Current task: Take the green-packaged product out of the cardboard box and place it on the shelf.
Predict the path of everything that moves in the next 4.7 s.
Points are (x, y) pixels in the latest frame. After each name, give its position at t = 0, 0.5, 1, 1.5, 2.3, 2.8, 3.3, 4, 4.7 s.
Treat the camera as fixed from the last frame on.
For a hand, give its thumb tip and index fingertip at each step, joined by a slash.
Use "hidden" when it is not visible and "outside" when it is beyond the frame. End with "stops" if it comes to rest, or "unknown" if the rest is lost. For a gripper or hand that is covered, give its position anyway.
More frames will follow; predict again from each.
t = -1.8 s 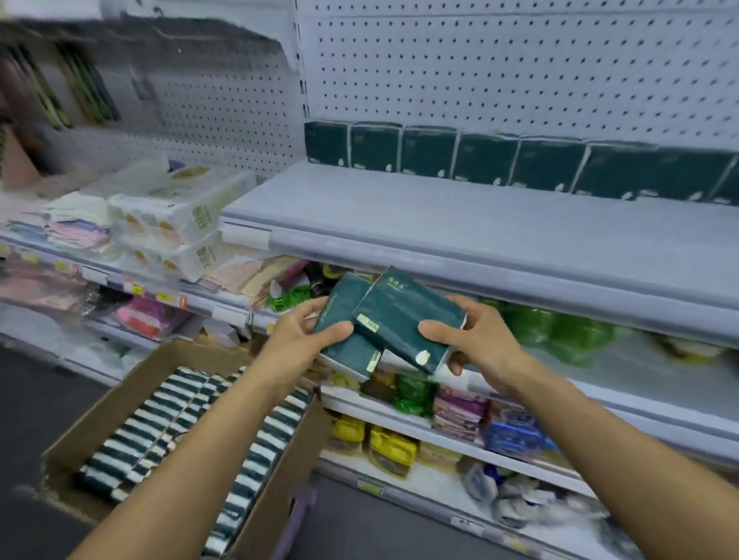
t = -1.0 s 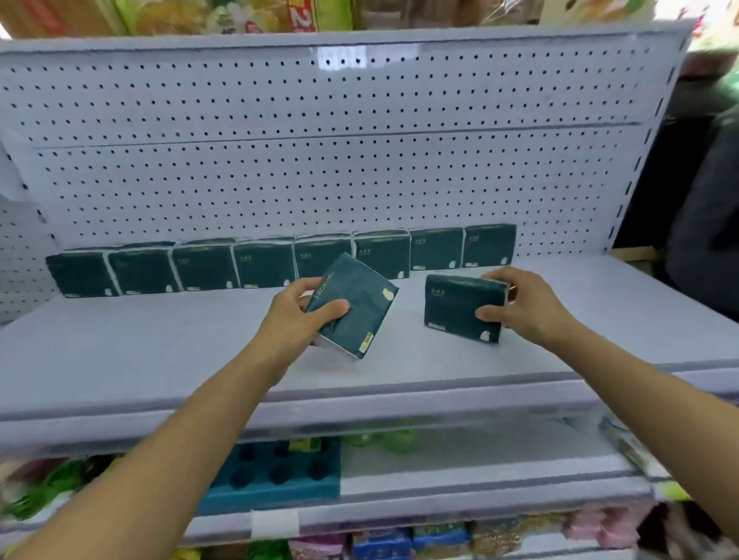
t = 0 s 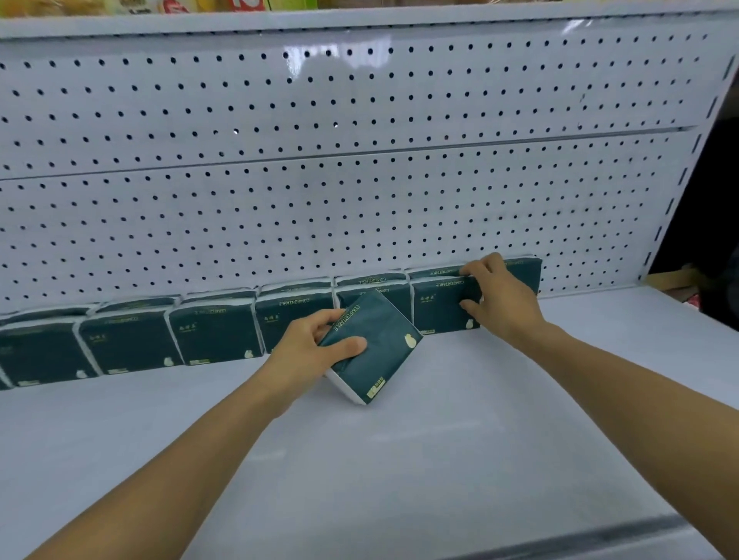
green tissue pack: (372, 345) (427, 342) (535, 306) (514, 293) (521, 299) (521, 299) hidden hidden hidden
left hand: (366, 341)/(360, 315) (421, 333)/(405, 312) (455, 322)/(471, 269) (440, 311)/(468, 267) (472, 350)/(443, 288) outside unknown
right hand: (464, 299)/(465, 271) (437, 342)/(435, 302) (556, 307)/(562, 293) (513, 291)/(536, 262) (536, 350)/(547, 296) outside outside outside outside

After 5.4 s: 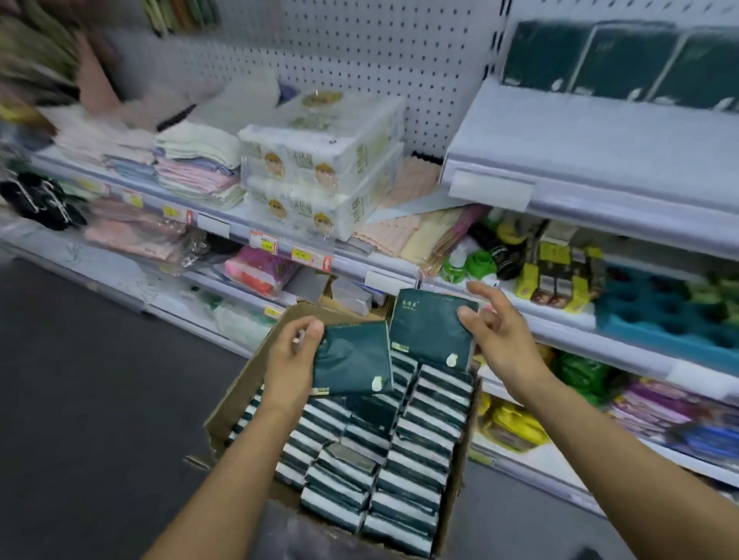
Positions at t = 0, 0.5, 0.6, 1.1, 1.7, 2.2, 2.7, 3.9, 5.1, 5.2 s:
green tissue pack: (433, 328) (596, 167) (650, 97) (573, 82) (542, 59) stops
green tissue pack: (350, 358) (423, 217) (441, 173) (488, 73) (468, 76) (510, 73) (638, 83) (627, 62) hidden hidden
left hand: (317, 320)/(324, 320) (426, 159)/(403, 180) (451, 129)/(421, 139) (493, 25)/(468, 37) (467, 37)/(451, 39) (486, 22)/(492, 35) (544, 72)/(558, 1) (560, 78)/(570, 14) (343, 368)/(325, 342) (335, 386)/(322, 357)
right hand: (460, 305)/(461, 286) (658, 137)/(651, 117) (722, 70)/(726, 46) (593, 78)/(597, 47) (564, 60)/(569, 35) (538, 40)/(540, 18) (659, 84)/(679, 44) (620, 68)/(643, 19) (393, 362)/(394, 334) (391, 369)/(391, 345)

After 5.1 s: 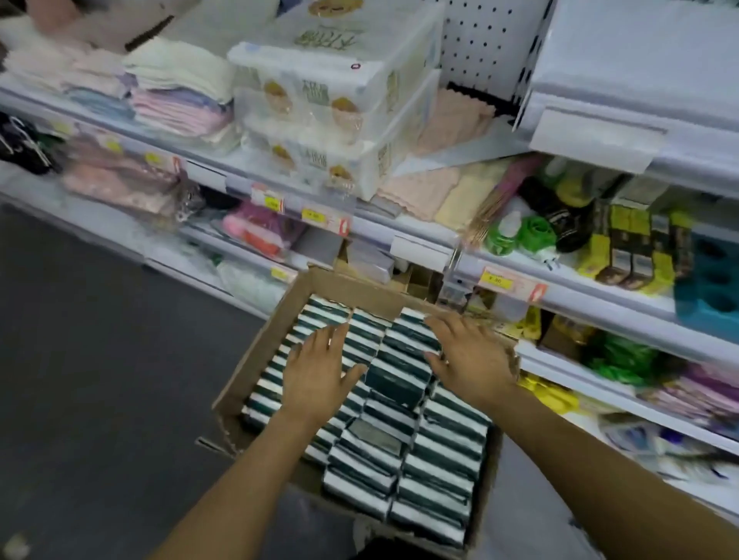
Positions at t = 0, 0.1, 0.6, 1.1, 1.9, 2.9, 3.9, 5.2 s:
green tissue pack: (398, 375) (398, 375) (398, 375) (414, 347) outside outside outside outside
green tissue pack: (393, 388) (393, 388) (393, 388) (377, 385) (545, 118) outside outside outside
left hand: (368, 358)/(344, 323) (356, 373)/(340, 338) (373, 387)/(380, 354) (360, 389)/(350, 373) (482, 87)/(490, 71) outside outside outside
right hand: (425, 352)/(426, 317) (421, 357)/(420, 328) (418, 370)/(421, 356) (427, 351)/(436, 347) outside outside outside outside

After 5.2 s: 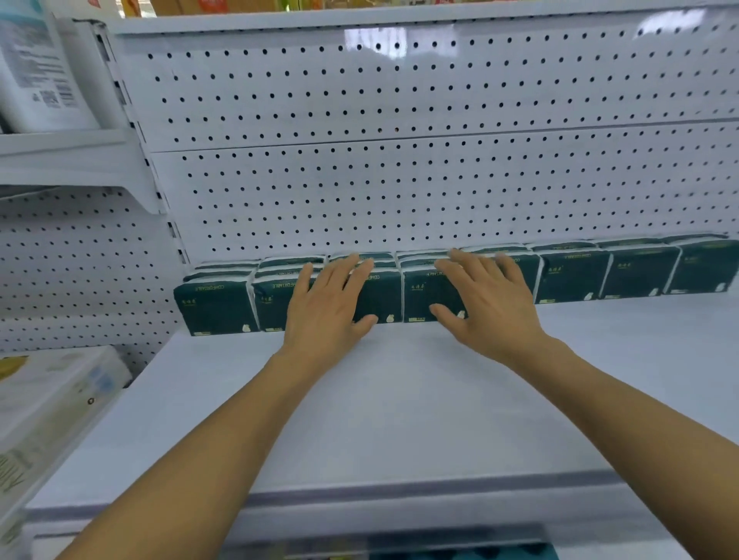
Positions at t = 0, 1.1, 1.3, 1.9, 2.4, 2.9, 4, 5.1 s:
green tissue pack: hidden outside outside outside outside outside (724, 422) (506, 290)
green tissue pack: hidden outside outside outside outside outside (611, 495) (468, 327)
left hand: (374, 312)/(365, 256) outside outside outside outside outside (552, 447)/(534, 414) (454, 312)/(450, 296)
right hand: (434, 306)/(443, 264) outside outside outside outside outside (728, 417)/(729, 372) (525, 297)/(526, 265)

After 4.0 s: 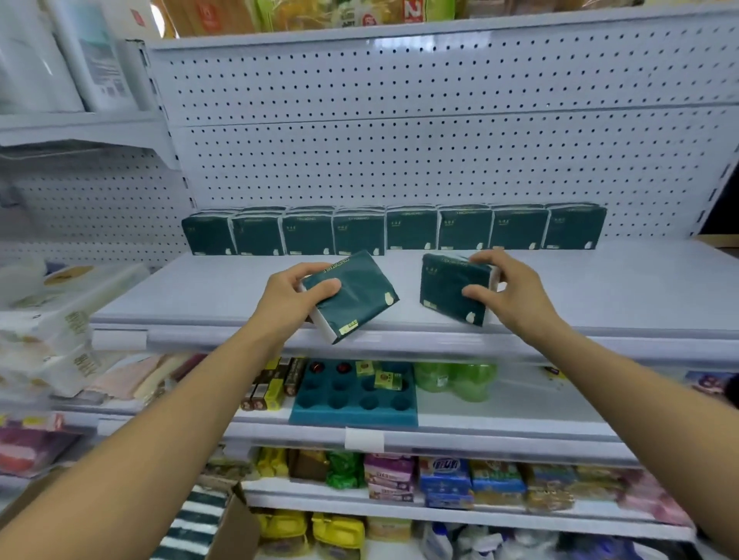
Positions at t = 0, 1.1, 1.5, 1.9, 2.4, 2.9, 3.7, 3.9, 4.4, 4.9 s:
green tissue pack: (456, 288) (411, 235) stops
green tissue pack: (351, 296) (359, 250) (388, 246) (467, 250) (470, 238) (468, 238) (468, 232) stops
left hand: (338, 280)/(336, 267) (353, 239)/(355, 230) (386, 238)/(381, 227) (420, 224)/(414, 209) (407, 244)/(417, 204) (408, 242)/(417, 203) (355, 311)/(338, 270) (279, 383)/(256, 338) (60, 524)/(41, 480) outside
right hand: (465, 288)/(471, 263) (425, 242)/(427, 218) (396, 235)/(395, 208) (477, 250)/(474, 227) (477, 247)/(479, 218) (473, 248)/(474, 219) (406, 302)/(410, 267) (327, 368)/(325, 327) (151, 484)/(157, 451) outside

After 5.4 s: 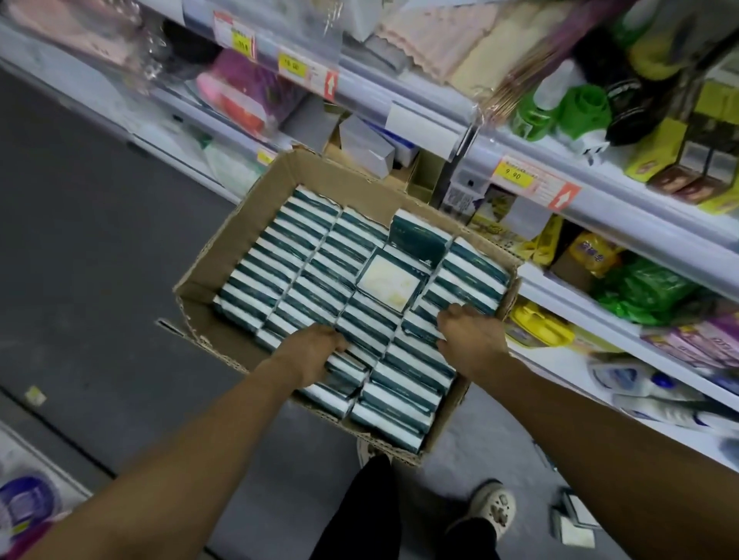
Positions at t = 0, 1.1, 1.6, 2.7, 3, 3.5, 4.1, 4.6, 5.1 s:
green tissue pack: (436, 330) outside hidden hidden outside outside stops
green tissue pack: (344, 366) (730, 394) hidden hidden hidden hidden hidden hidden hidden
left hand: (337, 379)/(348, 342) outside unknown
right hand: (442, 333)/(444, 317) outside unknown

